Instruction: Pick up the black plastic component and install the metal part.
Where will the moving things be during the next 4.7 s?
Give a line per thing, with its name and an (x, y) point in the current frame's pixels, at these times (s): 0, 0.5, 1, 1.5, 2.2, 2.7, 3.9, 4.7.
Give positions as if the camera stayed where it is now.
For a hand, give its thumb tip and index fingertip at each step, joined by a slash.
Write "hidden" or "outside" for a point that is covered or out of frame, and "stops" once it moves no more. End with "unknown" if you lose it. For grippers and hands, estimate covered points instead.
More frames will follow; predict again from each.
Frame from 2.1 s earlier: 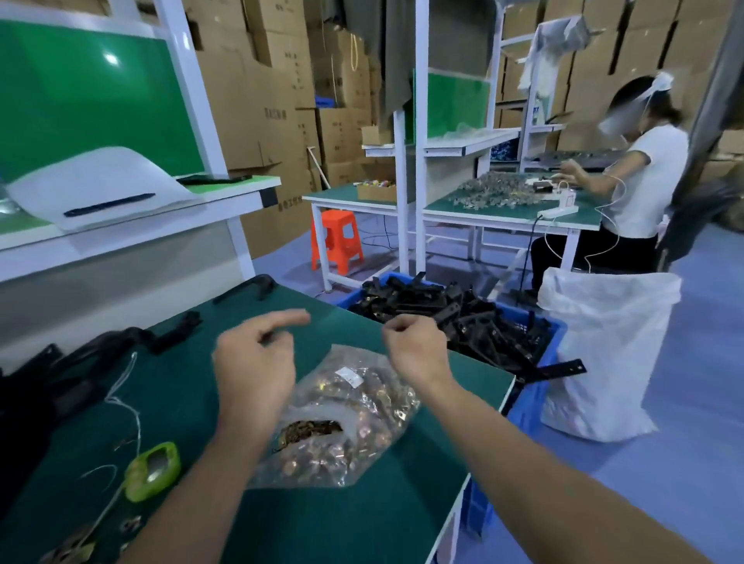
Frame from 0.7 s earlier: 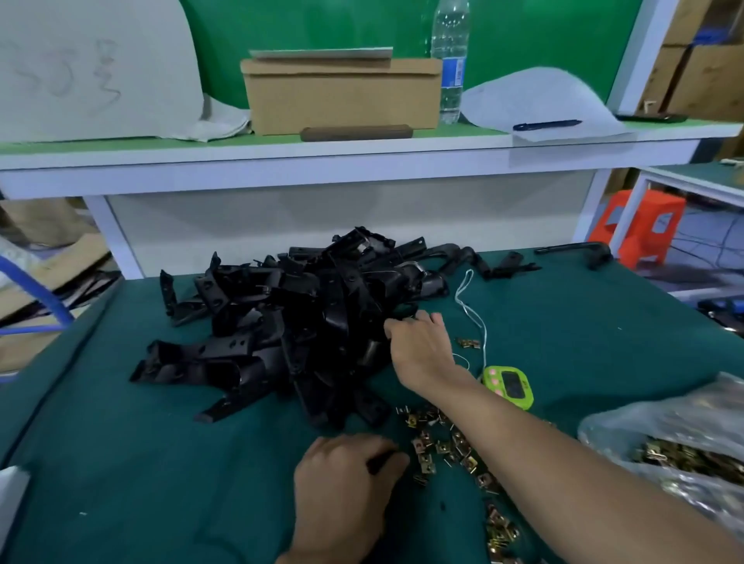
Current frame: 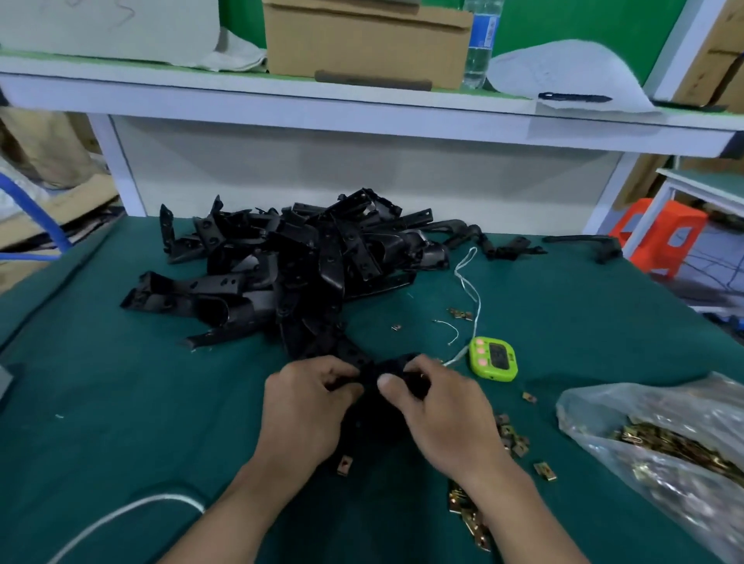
black plastic bracket: (393, 381) (429, 365) (473, 336) (419, 386) (439, 364) (439, 368) (425, 371) (421, 370)
left hand: (360, 388)/(365, 380) (366, 397)/(373, 366) (385, 405)/(392, 405) (377, 386)/(368, 403) (394, 408)/(388, 394) (394, 393)/(411, 372) (392, 393)/(394, 386) (396, 397)/(404, 391)
right hand: (380, 379)/(401, 384) (414, 382)/(428, 396) (455, 344)/(458, 368) (410, 405)/(429, 392) (428, 383)/(444, 399) (407, 382)/(415, 393) (398, 387)/(417, 400) (397, 385)/(406, 408)

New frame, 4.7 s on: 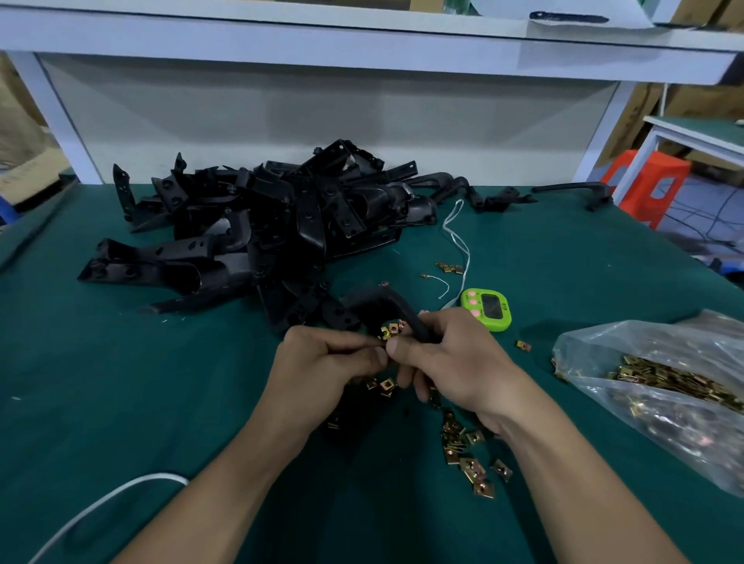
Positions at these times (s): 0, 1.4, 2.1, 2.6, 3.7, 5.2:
black plastic bracket: (412, 322) (421, 325) (449, 371) (444, 386) (444, 386) (440, 391)
small brass clip nut: (385, 345) (352, 321) (355, 322) (364, 336) (365, 336) (360, 345)
left hand: (385, 351)/(394, 344) (344, 315)/(356, 319) (355, 327)/(359, 312) (362, 338)/(370, 321) (360, 344)/(373, 317) (354, 345)/(351, 332)
right hand: (386, 339)/(397, 362) (459, 334)/(439, 336) (414, 323)/(414, 374) (399, 360)/(414, 396) (400, 360)/(411, 394) (395, 365)/(419, 400)

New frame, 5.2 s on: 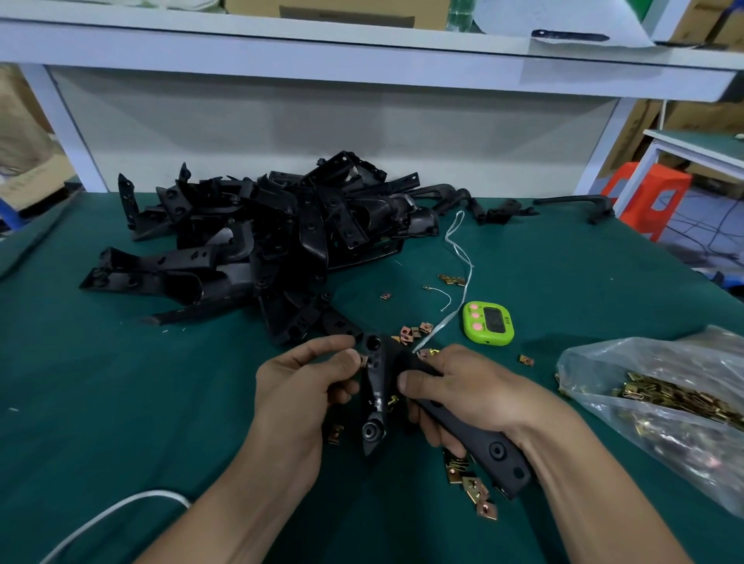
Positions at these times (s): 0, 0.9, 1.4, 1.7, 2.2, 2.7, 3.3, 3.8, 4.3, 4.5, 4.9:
black plastic bracket: (442, 407) (439, 405) (462, 357) (463, 357) (458, 356) (461, 361) (450, 380) (451, 384) (450, 390) (451, 392) (439, 389)
small brass clip nut: (362, 359) (377, 346) (428, 287) (431, 284) (430, 279) (426, 287) (401, 319) (398, 327) (394, 335) (392, 338) (380, 340)
small brass clip nut: hidden hidden hidden hidden hidden (365, 345) (380, 351) (378, 366) (379, 378) (380, 381) (385, 382)
left hand: (356, 359)/(353, 345) (365, 337)/(369, 316) (384, 392)/(388, 387) (364, 395)/(375, 385) (421, 406)/(422, 401) (363, 338)/(378, 359) (377, 361)/(384, 345) (376, 371)/(383, 359) (378, 383)/(382, 370) (380, 393)/(380, 372) (380, 386)/(397, 369)
right hand: (397, 379)/(421, 416) (397, 371)/(415, 408) (436, 318)/(433, 357) (438, 314)/(435, 354) (435, 311)/(431, 350) (432, 319)/(428, 357) (413, 346)/(422, 383) (415, 353)/(426, 390) (410, 360)/(428, 398) (409, 364)/(427, 398) (401, 360)/(421, 396)

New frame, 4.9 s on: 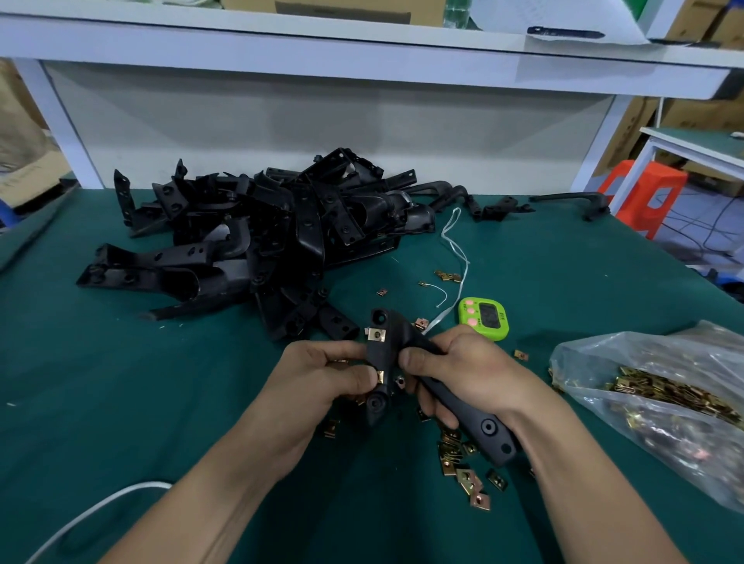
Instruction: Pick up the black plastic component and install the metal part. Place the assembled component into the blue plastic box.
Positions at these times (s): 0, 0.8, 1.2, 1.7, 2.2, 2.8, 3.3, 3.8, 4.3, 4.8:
black plastic bracket: (434, 384) (426, 378) (416, 381) (449, 340) outside hidden hidden hidden hidden hidden
black plastic bracket: hidden hidden hidden hidden hidden hidden hidden hidden (319, 321) (284, 287)
small brass clip nut: (375, 335) (373, 319) (355, 329) (384, 281) outside hidden hidden hidden hidden hidden
small brass clip nut: (380, 377) (361, 356) (501, 384) (723, 428) outside hidden hidden hidden hidden hidden
left hand: (375, 381)/(392, 364) (385, 359)/(394, 346) (373, 343)/(365, 342) (401, 287)/(394, 268) outside outside (377, 266)/(398, 260) (278, 326)/(290, 311) (284, 324)/(288, 303) (174, 259)/(207, 264)
right hand: (396, 355)/(416, 390) (390, 344)/(404, 378) (381, 352)/(397, 384) (471, 382)/(453, 355) outside outside (449, 255)/(430, 251) (277, 264)/(310, 263) (308, 278)/(315, 283) (284, 321)/(295, 258)

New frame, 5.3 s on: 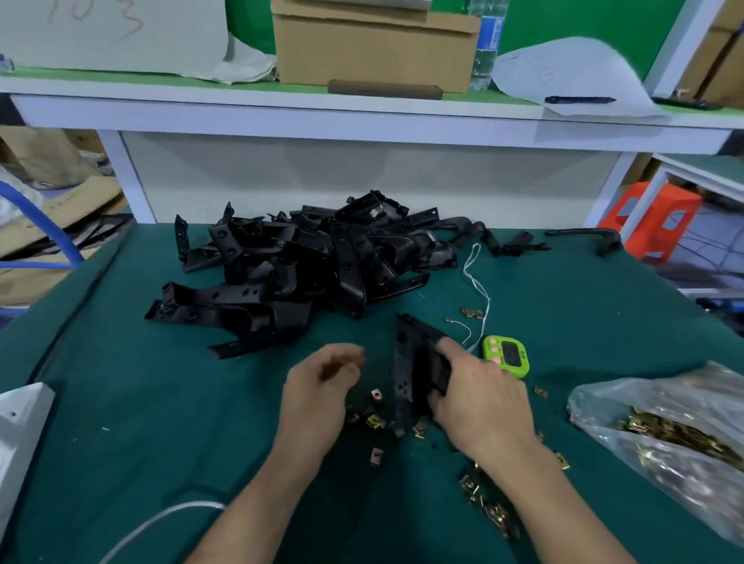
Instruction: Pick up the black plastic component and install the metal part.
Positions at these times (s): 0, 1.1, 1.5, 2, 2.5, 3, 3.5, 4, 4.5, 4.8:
black plastic bracket: (428, 361) (474, 385) (480, 379) (461, 401) (454, 407) (447, 391) (431, 399) (432, 404) (430, 408) (428, 411)
small brass clip nut: hidden hidden (429, 407) (422, 414) (389, 385) (403, 393) (403, 398) (405, 406) (411, 408) (410, 401)
left hand: (350, 366)/(368, 358) (395, 411)/(402, 397) (422, 415)/(435, 389) (412, 412)/(429, 399) (384, 389)/(400, 386) (399, 390)/(409, 380) (399, 400)/(404, 384) (402, 408)/(406, 392) (406, 407)/(404, 378) (407, 404)/(407, 390)
right hand: (433, 386)/(432, 349) (454, 406)/(465, 419) (434, 397)/(441, 416) (429, 413)/(440, 420) (444, 419)/(457, 427) (448, 401)/(446, 380) (450, 407)/(443, 391) (456, 407)/(444, 390) (460, 409)/(449, 401) (457, 414)/(447, 412)

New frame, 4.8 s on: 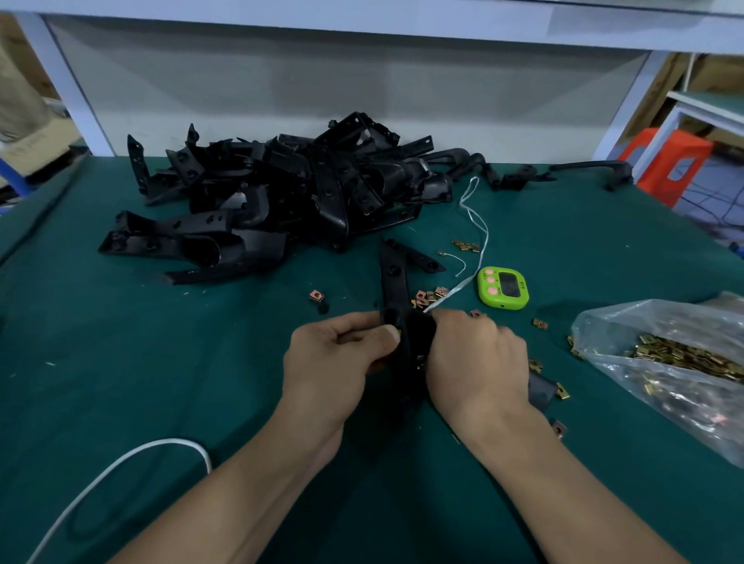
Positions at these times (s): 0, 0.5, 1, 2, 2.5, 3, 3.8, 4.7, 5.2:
black plastic bracket: (416, 343) (418, 332) (414, 335) (431, 329) (445, 324) (446, 322) (469, 310) (436, 325) (430, 332)
small brass clip nut: (395, 329) (394, 318) (386, 323) (422, 298) (438, 290) (440, 292) (477, 283) (423, 309) (413, 320)
small brass clip nut: hidden hidden hidden (394, 358) (397, 359) (392, 349) (403, 329) (409, 344) (409, 362)
left hand: (392, 331)/(392, 317) (419, 339)/(416, 350) (408, 332)/(371, 369) (362, 297)/(368, 317) (398, 357)/(399, 346) (391, 353)/(392, 337) (396, 319)/(404, 341) (405, 346)/(405, 327) (406, 369)/(408, 335)
right hand: (449, 346)/(438, 342) (442, 348)/(433, 335) (428, 351)/(428, 343) (435, 352)/(436, 347) (432, 345)/(443, 345) (432, 335)/(445, 337) (419, 323)/(409, 367) (442, 328)/(434, 295) (444, 337)/(436, 313)

